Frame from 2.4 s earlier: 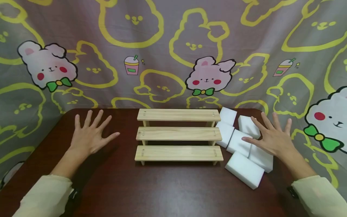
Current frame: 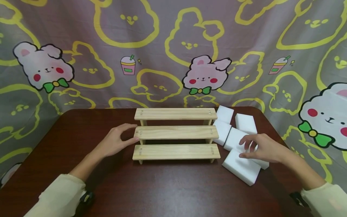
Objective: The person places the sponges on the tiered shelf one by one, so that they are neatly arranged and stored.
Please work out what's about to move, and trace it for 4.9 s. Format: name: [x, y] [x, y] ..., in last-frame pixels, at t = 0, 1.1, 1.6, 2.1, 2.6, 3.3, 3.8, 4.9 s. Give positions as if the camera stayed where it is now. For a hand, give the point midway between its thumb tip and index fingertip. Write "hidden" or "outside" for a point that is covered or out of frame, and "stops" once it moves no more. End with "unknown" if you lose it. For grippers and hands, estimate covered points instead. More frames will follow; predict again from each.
white rectangular sponge: [241, 167] [239, 167] [239, 167] [241, 165] [243, 158] [242, 148] [241, 143] [228, 126]
right hand: [239, 153] [233, 165] [233, 165] [234, 162] [237, 153] [238, 144] [237, 140] [224, 124]

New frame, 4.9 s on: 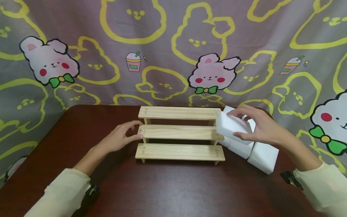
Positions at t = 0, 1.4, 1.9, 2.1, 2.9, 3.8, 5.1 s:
white rectangular sponge: [234, 128] [212, 119] [207, 117] [206, 117] [198, 114] [182, 111] [164, 108]
right hand: [231, 126] [209, 118] [205, 116] [204, 115] [195, 113] [179, 110] [160, 107]

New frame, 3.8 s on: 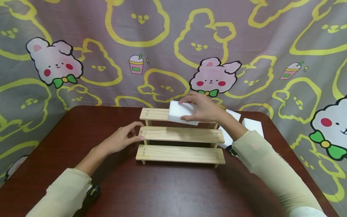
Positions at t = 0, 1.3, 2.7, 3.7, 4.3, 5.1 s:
white rectangular sponge: [183, 113] [166, 110] stops
right hand: [180, 112] [161, 108] [161, 109] [167, 107] [181, 109] [206, 111]

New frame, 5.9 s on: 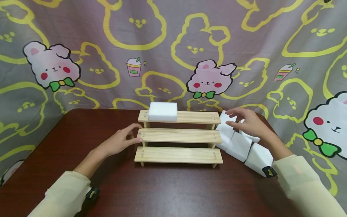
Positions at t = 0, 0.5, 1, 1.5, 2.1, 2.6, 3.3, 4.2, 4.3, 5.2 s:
white rectangular sponge: [249, 131] [249, 131] [249, 130] [248, 129] [246, 128] [246, 127] [248, 123] [247, 115] [245, 115] [235, 111]
right hand: [226, 119] [241, 121] [247, 127] [245, 127] [246, 127] [248, 126] [253, 124] [251, 117] [249, 116] [239, 113]

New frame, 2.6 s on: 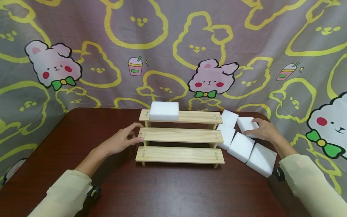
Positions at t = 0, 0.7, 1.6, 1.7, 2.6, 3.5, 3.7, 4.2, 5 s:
white rectangular sponge: [248, 127] [250, 123] [249, 115] [248, 115] [237, 111] [230, 108] [228, 108] [223, 110] [217, 111]
right hand: [250, 126] [255, 124] [253, 117] [252, 116] [241, 113] [234, 110] [233, 110] [228, 112] [222, 113]

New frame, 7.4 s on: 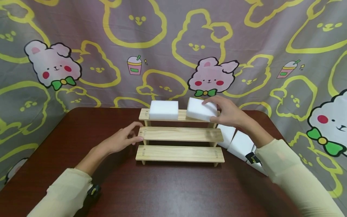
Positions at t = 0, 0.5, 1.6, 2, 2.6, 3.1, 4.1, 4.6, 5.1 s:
right hand: [207, 111] [203, 112] [201, 112] [200, 111] [200, 111] [208, 109] [240, 127] [254, 139] [258, 142]

